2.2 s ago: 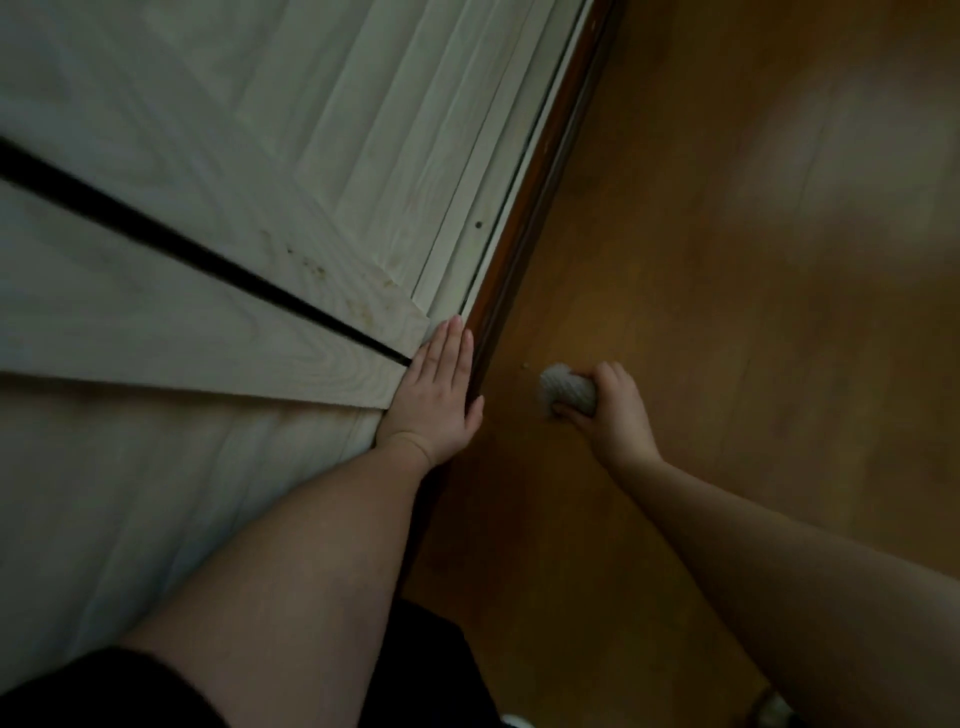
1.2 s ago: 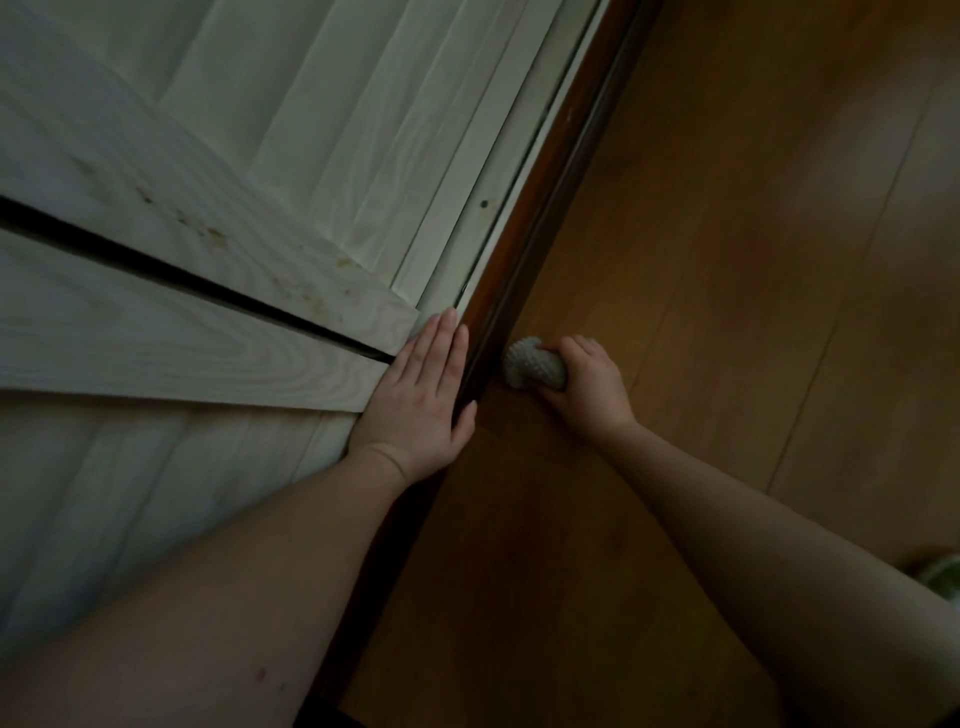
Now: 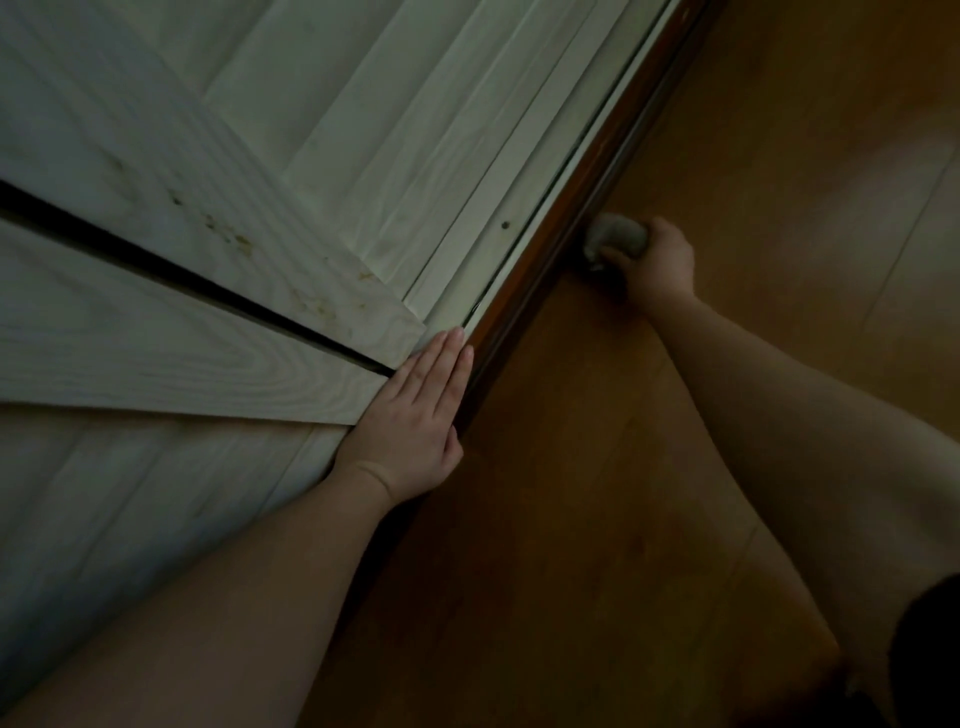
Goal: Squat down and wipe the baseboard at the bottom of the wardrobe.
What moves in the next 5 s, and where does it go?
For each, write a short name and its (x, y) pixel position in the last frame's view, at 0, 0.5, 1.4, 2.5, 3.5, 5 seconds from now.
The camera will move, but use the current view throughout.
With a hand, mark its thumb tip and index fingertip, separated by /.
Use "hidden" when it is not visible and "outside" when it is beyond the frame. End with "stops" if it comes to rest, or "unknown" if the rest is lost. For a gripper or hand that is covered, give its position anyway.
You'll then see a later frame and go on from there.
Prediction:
gray bunched cleaning cloth: (614, 237) (500, 413) (622, 199) (597, 205) (500, 405) (659, 329)
left hand: (455, 425)/(459, 344) (457, 416)/(462, 342) (455, 407)/(459, 342) (458, 412)/(461, 342) (453, 407)/(461, 342) (567, 296)/(564, 216)
right hand: (602, 252)/(622, 233) (500, 428)/(508, 385) (617, 216)/(642, 168) (596, 222)/(606, 174) (499, 420)/(505, 382) (653, 338)/(672, 306)

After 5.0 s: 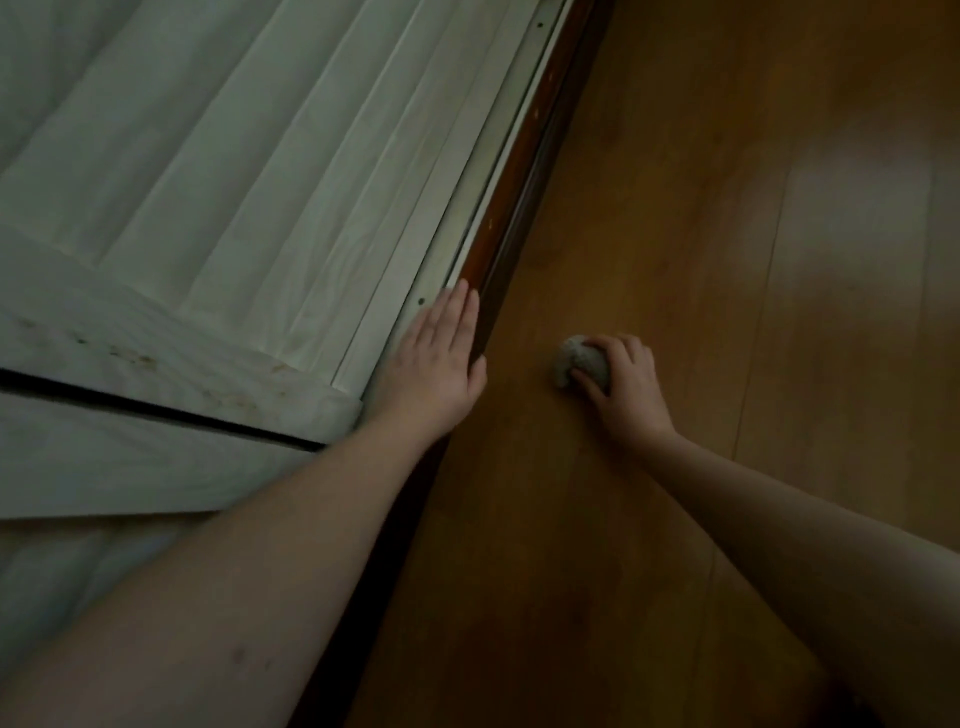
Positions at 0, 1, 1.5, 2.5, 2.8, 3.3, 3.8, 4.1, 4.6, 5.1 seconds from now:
gray bunched cleaning cloth: (581, 362) (537, 290) (541, 297) (573, 144) (551, 205) (504, 349) (525, 272) (553, 194) (529, 248) (513, 259)
left hand: (484, 350)/(464, 285) (486, 297)/(466, 244) (487, 295)/(464, 238) (488, 294)/(466, 241) (482, 288)/(465, 240) (473, 296)/(464, 236) (474, 295)/(466, 238) stops
right hand: (577, 371)/(587, 339) (535, 301)/(535, 273) (539, 303)/(542, 280) (575, 155)/(582, 135) (550, 214)/(556, 195) (505, 359)/(498, 327) (532, 278)/(515, 251) (559, 200)/(547, 178) (528, 260)/(523, 229) (519, 276)/(508, 240)

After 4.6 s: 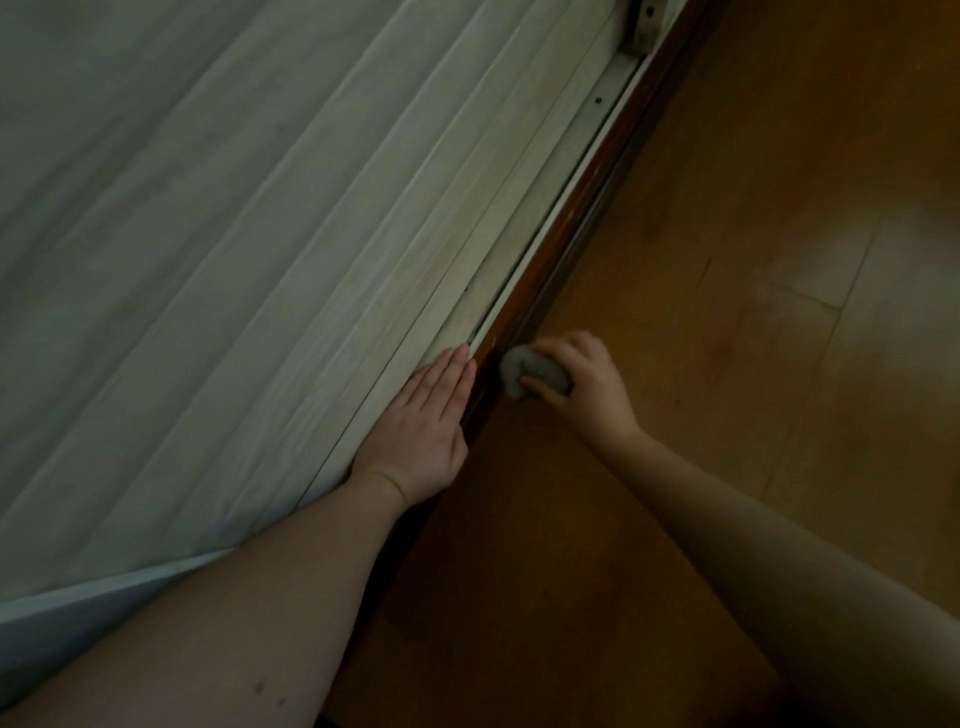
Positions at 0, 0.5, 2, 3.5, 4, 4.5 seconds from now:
gray bunched cleaning cloth: (533, 371) (515, 373) (504, 432) (612, 326) (640, 308) (590, 312)
left hand: (466, 422)/(467, 356) (467, 427)/(467, 357) (467, 425)/(466, 357) (530, 336)/(531, 261) (559, 274)/(547, 216) (559, 272)/(551, 209)
right hand: (530, 385)/(531, 347) (517, 391)/(513, 351) (509, 439)/(499, 407) (607, 334)/(623, 308) (634, 315)/(643, 290) (590, 322)/(595, 295)

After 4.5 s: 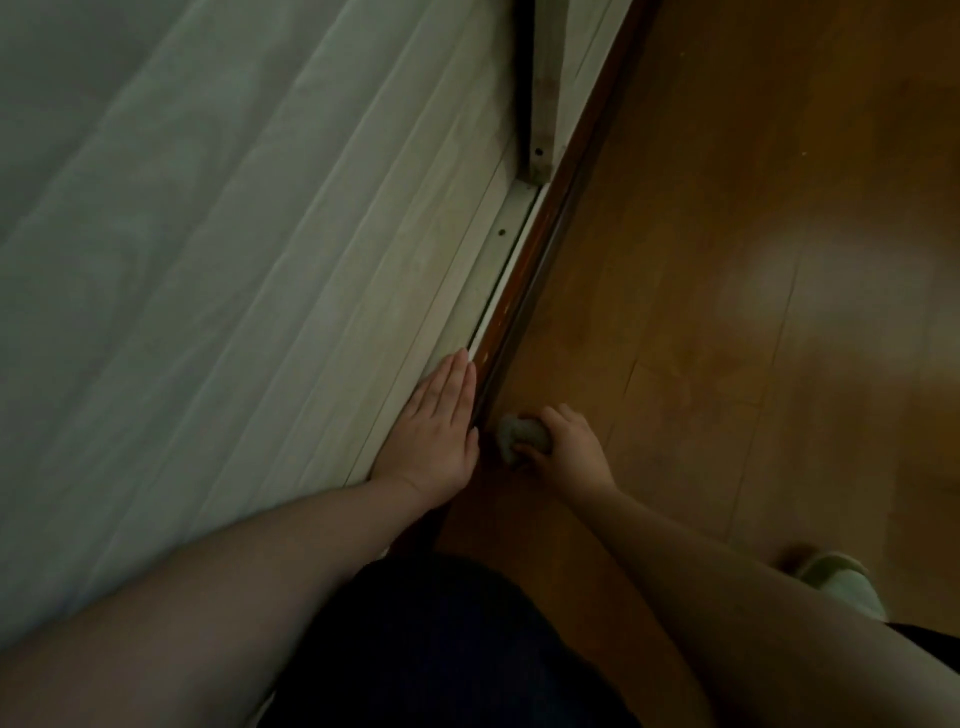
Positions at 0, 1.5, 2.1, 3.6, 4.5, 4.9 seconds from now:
gray bunched cleaning cloth: (521, 437) (485, 472) (569, 272) (571, 251) (531, 314) (563, 240)
left hand: (479, 420)/(463, 358) (466, 421)/(458, 368) (463, 436)/(459, 370) (469, 435)/(460, 365) stops
right hand: (521, 449)/(524, 418) (485, 481)/(481, 446) (567, 282)/(578, 260) (572, 258)/(577, 236) (530, 321)/(526, 294) (562, 244)/(564, 222)

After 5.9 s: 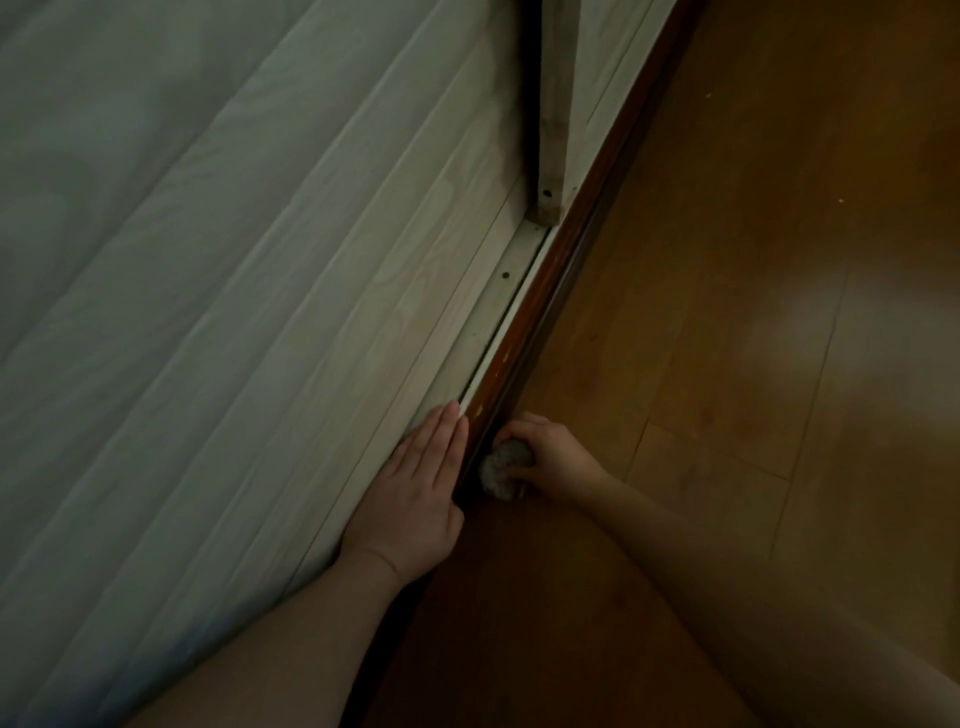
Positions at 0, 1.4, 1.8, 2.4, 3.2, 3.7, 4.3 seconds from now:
gray bunched cleaning cloth: (506, 467) (506, 503) (493, 488) (585, 299) (543, 409) (608, 223) (551, 385)
left hand: (457, 498)/(456, 418) (493, 428)/(488, 369) (539, 352)/(527, 283) (536, 340)/(526, 285) (529, 334)/(527, 284) stops
right hand: (500, 474)/(492, 444) (495, 517)/(506, 482) (490, 498)/(496, 459) (579, 319)/(587, 284) (539, 418)/(544, 386) (608, 229)/(615, 213) (544, 397)/(553, 366)

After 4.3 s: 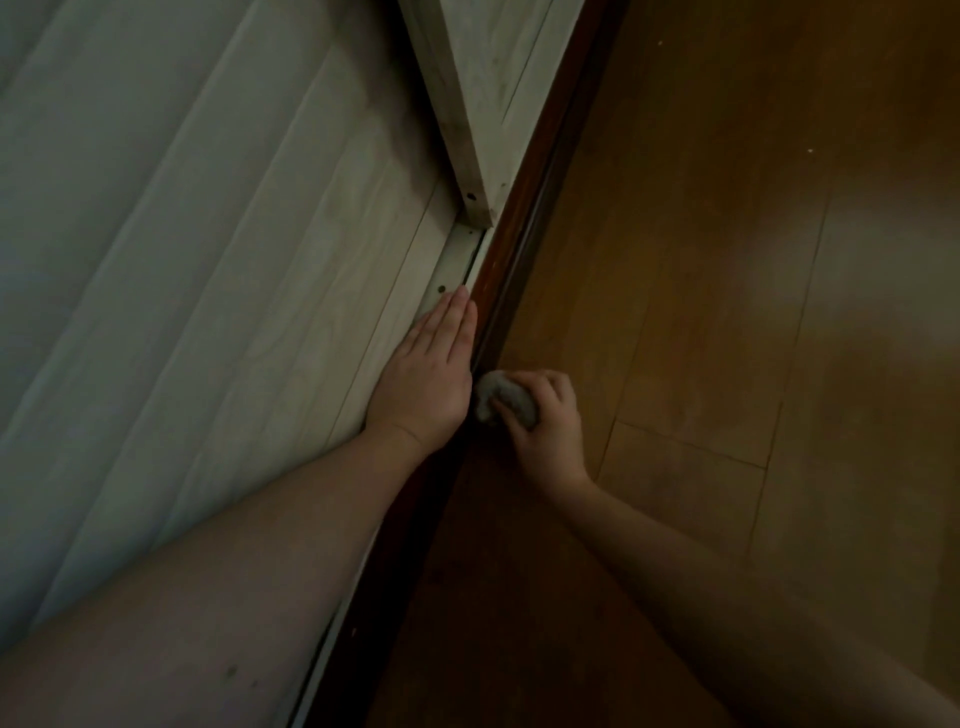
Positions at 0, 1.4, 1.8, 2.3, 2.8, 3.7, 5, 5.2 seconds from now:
gray bunched cleaning cloth: (506, 398) (565, 297) (565, 290) (631, 239) (593, 221) (547, 287) (598, 146) (574, 259)
left hand: (468, 356)/(465, 297) (471, 357)/(463, 296) (477, 369)/(460, 304) (475, 377)/(462, 315) (485, 335)/(452, 345) (522, 262)/(515, 194) (521, 272)/(509, 214) (515, 273)/(510, 216)
right hand: (500, 411)/(506, 377) (557, 301)/(570, 274) (560, 297)/(570, 274) (623, 244)/(633, 228) (585, 224)/(595, 206) (543, 299)/(548, 271) (595, 155)/(607, 134) (567, 264)/(576, 245)

